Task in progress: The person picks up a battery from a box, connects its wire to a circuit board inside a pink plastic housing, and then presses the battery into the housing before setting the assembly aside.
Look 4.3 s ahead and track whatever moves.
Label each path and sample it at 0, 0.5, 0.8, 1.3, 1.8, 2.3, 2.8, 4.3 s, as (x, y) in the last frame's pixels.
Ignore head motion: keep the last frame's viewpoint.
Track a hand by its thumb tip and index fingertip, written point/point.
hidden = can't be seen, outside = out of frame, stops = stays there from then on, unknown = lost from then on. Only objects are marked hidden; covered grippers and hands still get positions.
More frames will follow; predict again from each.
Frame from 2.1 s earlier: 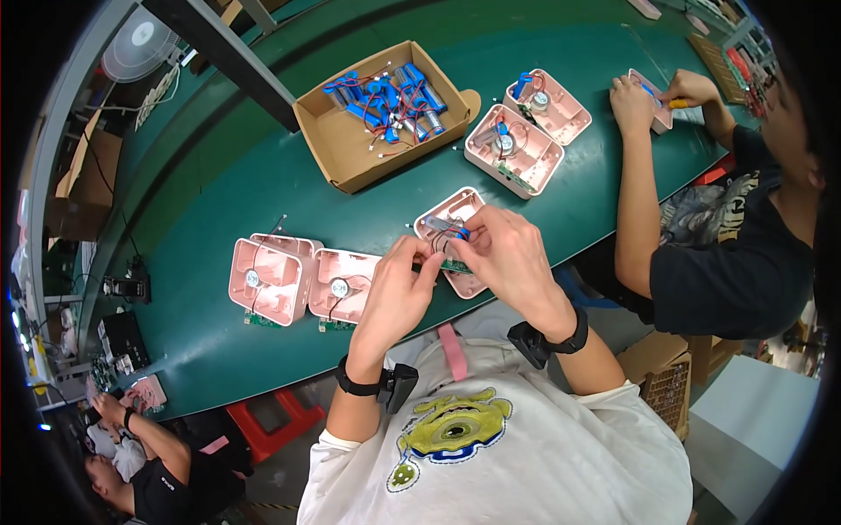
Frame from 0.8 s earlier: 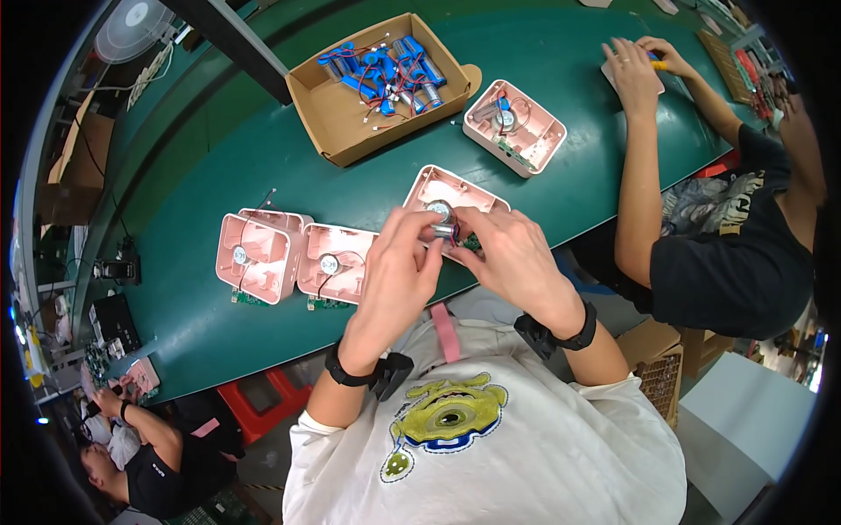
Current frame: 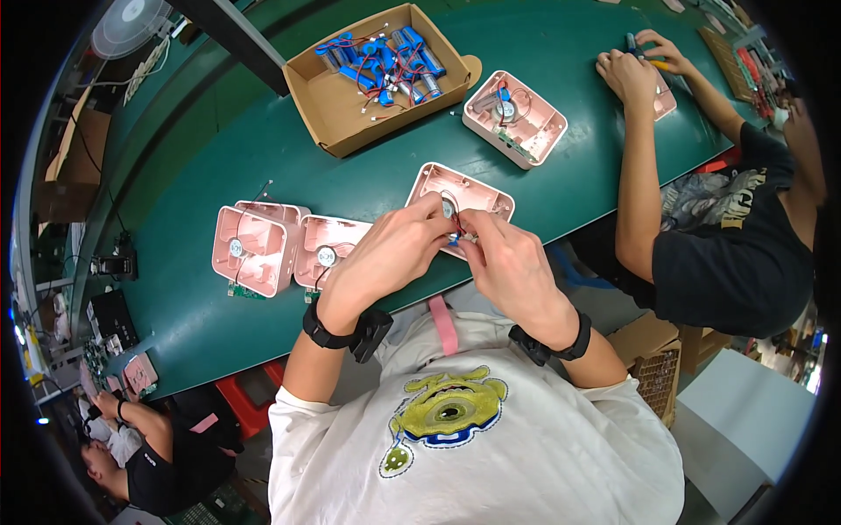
pink plastic housing: (460, 210) (459, 212) (465, 214) (466, 214) (480, 161) (507, 109) stops
pink plastic housing: (331, 253) (331, 253) (331, 253) (331, 253) (331, 253) (331, 253) (349, 236) (409, 278)
blue wired battery: (451, 238) (454, 239) (457, 241) (458, 239) (463, 175) (496, 119) stops
green circuit board: (322, 294) (322, 294) (322, 294) (322, 294) (322, 294) (322, 294) (330, 275) (365, 248)
left hand: (439, 243)/(449, 231) (444, 250)/(447, 230) (455, 259)/(452, 234) (455, 255)/(456, 232) (343, 285)/(337, 278) (328, 308)/(305, 298) (351, 272)/(333, 263) (380, 250)/(370, 240)
right hand: (469, 244)/(466, 224) (480, 242)/(476, 220) (485, 245)/(486, 220) (487, 250)/(493, 215) (498, 202)/(510, 162) (521, 148)/(527, 116) (391, 281)/(380, 280) (397, 243)/(391, 243)

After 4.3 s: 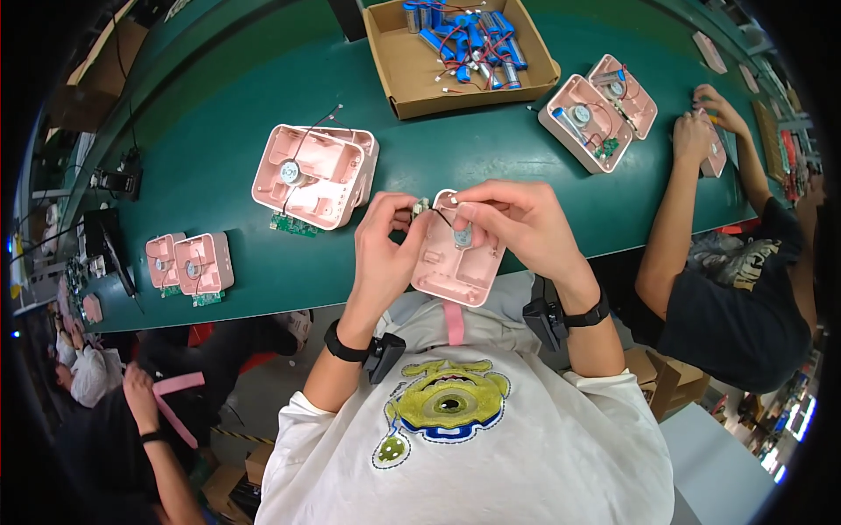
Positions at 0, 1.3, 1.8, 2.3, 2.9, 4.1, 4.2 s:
pink plastic housing: (460, 249) (467, 250) (466, 250) (470, 247) (478, 245) stops
blue wired battery: hidden hidden hidden hidden (477, 68) (486, 208) (482, 208)
green circuit board: (419, 210) (435, 208) (433, 208) (437, 208) (427, 210) (435, 214) (437, 217)
left hand: (425, 218)/(418, 205) (442, 214)/(435, 194) (439, 215)/(435, 195) (440, 214)/(437, 194) (437, 219)/(429, 202) (441, 220)/(434, 202) (442, 222)/(436, 204)
right hand: (463, 211)/(454, 211) (462, 203)/(461, 199) (463, 202)/(461, 200) (464, 201)/(462, 200) (486, 42)/(471, 30) (504, 164)/(498, 163) (503, 165)/(497, 164)

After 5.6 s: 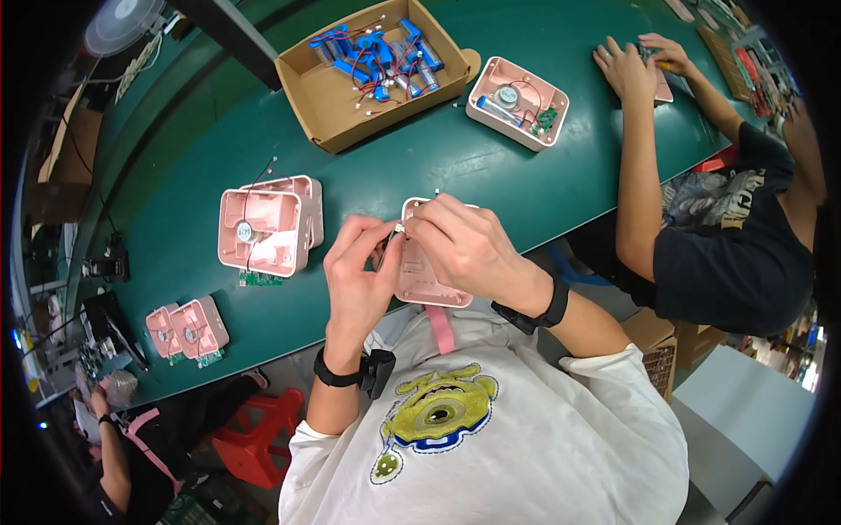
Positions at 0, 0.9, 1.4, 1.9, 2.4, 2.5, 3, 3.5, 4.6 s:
pink plastic housing: (434, 253) (437, 246) (475, 212) (522, 121) (537, 106) stops
pink plastic housing: (260, 232) (260, 232) (260, 232) (260, 232) (258, 231) (251, 235) (416, 248) (425, 232) (435, 232)
blue wired battery: hidden (436, 210) (431, 224) (495, 104) (508, 82) stops
green circuit board: (394, 232) (395, 265) (441, 219) (489, 172) (534, 129) stops
green circuit board: (260, 280) (260, 280) (260, 280) (260, 280) (252, 277) (241, 282) (372, 279) (377, 248) (393, 232)
left hand: (398, 239)/(394, 224) (392, 253)/(386, 238) (414, 279)/(417, 266) (259, 290)/(253, 277) (218, 237)/(218, 235) (210, 236)/(211, 234) (370, 210)/(373, 204) (386, 193)/(386, 179) (396, 242)/(390, 223)
right hand: (424, 242)/(416, 225) (417, 325)/(419, 279) (459, 251)/(467, 224) (515, 159)/(519, 126) (493, 189)/(501, 153) (470, 216)/(471, 183) (456, 196)/(436, 193) (483, 173)/(455, 175) (415, 230)/(418, 227)

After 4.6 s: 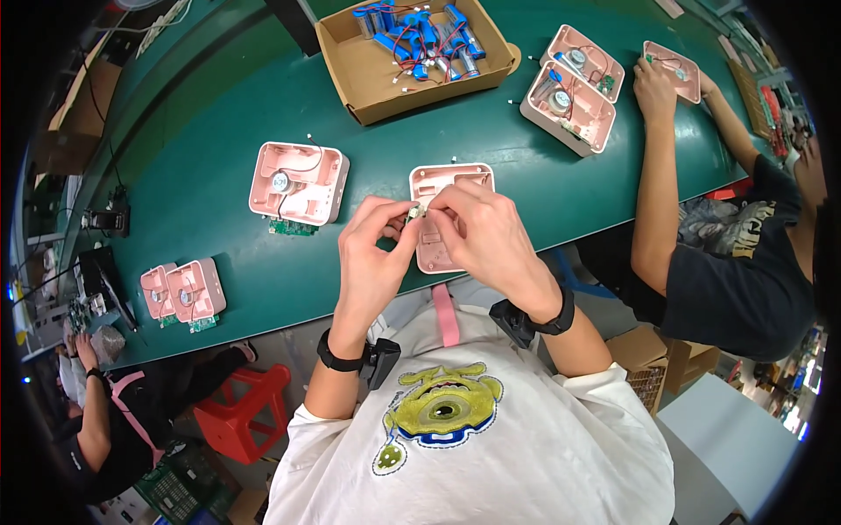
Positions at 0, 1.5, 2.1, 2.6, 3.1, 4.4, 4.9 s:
blue wired battery: hidden (463, 62) (459, 53) (478, 202) (469, 177) (485, 172) (473, 178)
green circuit board: (414, 214) (415, 179) (418, 184) (414, 207) (409, 200) (426, 202) (428, 236)
left hand: (416, 224)/(413, 205) (422, 188)/(423, 175) (422, 192)/(423, 181) (424, 203)/(424, 187) (422, 197)/(418, 184) (432, 201)/(431, 188) (428, 206)/(423, 197)
right hand: (439, 214)/(441, 211) (466, 51)/(469, 47) (492, 29)/(469, 19) (485, 143)/(466, 133) (470, 151)/(457, 153) (455, 195)/(454, 194) (445, 274)/(458, 225)

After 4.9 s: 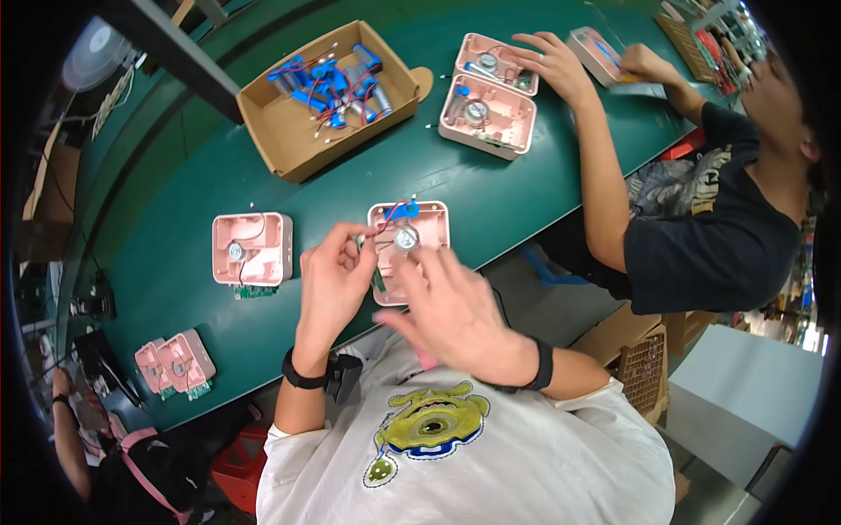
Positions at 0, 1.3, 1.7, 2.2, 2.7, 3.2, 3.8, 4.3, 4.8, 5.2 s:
pink plastic housing: (409, 252) (460, 160) stops
pink plastic housing: (251, 249) (290, 245) (348, 239) (378, 233) (365, 237) stops
blue wired battery: (401, 211) (435, 147) stops
green circuit board: (255, 291) (287, 289) (330, 280) (341, 246) (344, 245) (338, 239) (342, 232) stops
left hand: (370, 245)/(364, 237) (260, 256)/(249, 238) (314, 240)/(308, 221) (327, 204)/(328, 200) (341, 252)/(331, 236) (339, 238)/(334, 225) (343, 238)/(339, 222) (343, 238)/(338, 229) stops
right hand: (397, 305)/(396, 259) (348, 226)/(352, 211) (384, 226)/(383, 217) (395, 222)/(383, 209) (390, 214)/(377, 210) (368, 242)/(360, 243) (361, 226)/(364, 223) (360, 225)/(367, 222) (354, 226)/(364, 226) (354, 223)/(361, 226)

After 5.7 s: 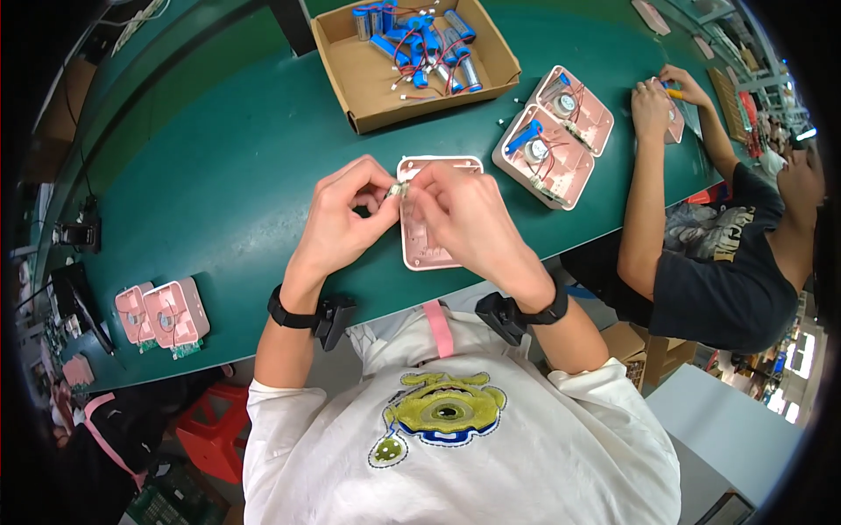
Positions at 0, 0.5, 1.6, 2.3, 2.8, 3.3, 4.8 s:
pink plastic housing: (440, 211) (440, 211) (440, 211) (440, 211) (440, 211) (440, 211) (505, 182)
blue wired battery: hidden (450, 77) (447, 156) hidden hidden hidden (495, 182)
green circuit board: (394, 193) (394, 193) (394, 194) (393, 188) (399, 193) (396, 193) (504, 223)
left hand: (396, 200)/(390, 192) (397, 199)/(392, 188) (395, 200)/(391, 188) (395, 196)/(388, 186) (397, 198)/(392, 191) (399, 195)/(392, 190) (155, 300)/(151, 296)
right hand: (417, 188)/(422, 185) (463, 85)/(461, 82) (443, 95)/(439, 103) (420, 179)/(429, 180) (417, 192)/(423, 189) (410, 192)/(418, 191) (516, 232)/(532, 204)

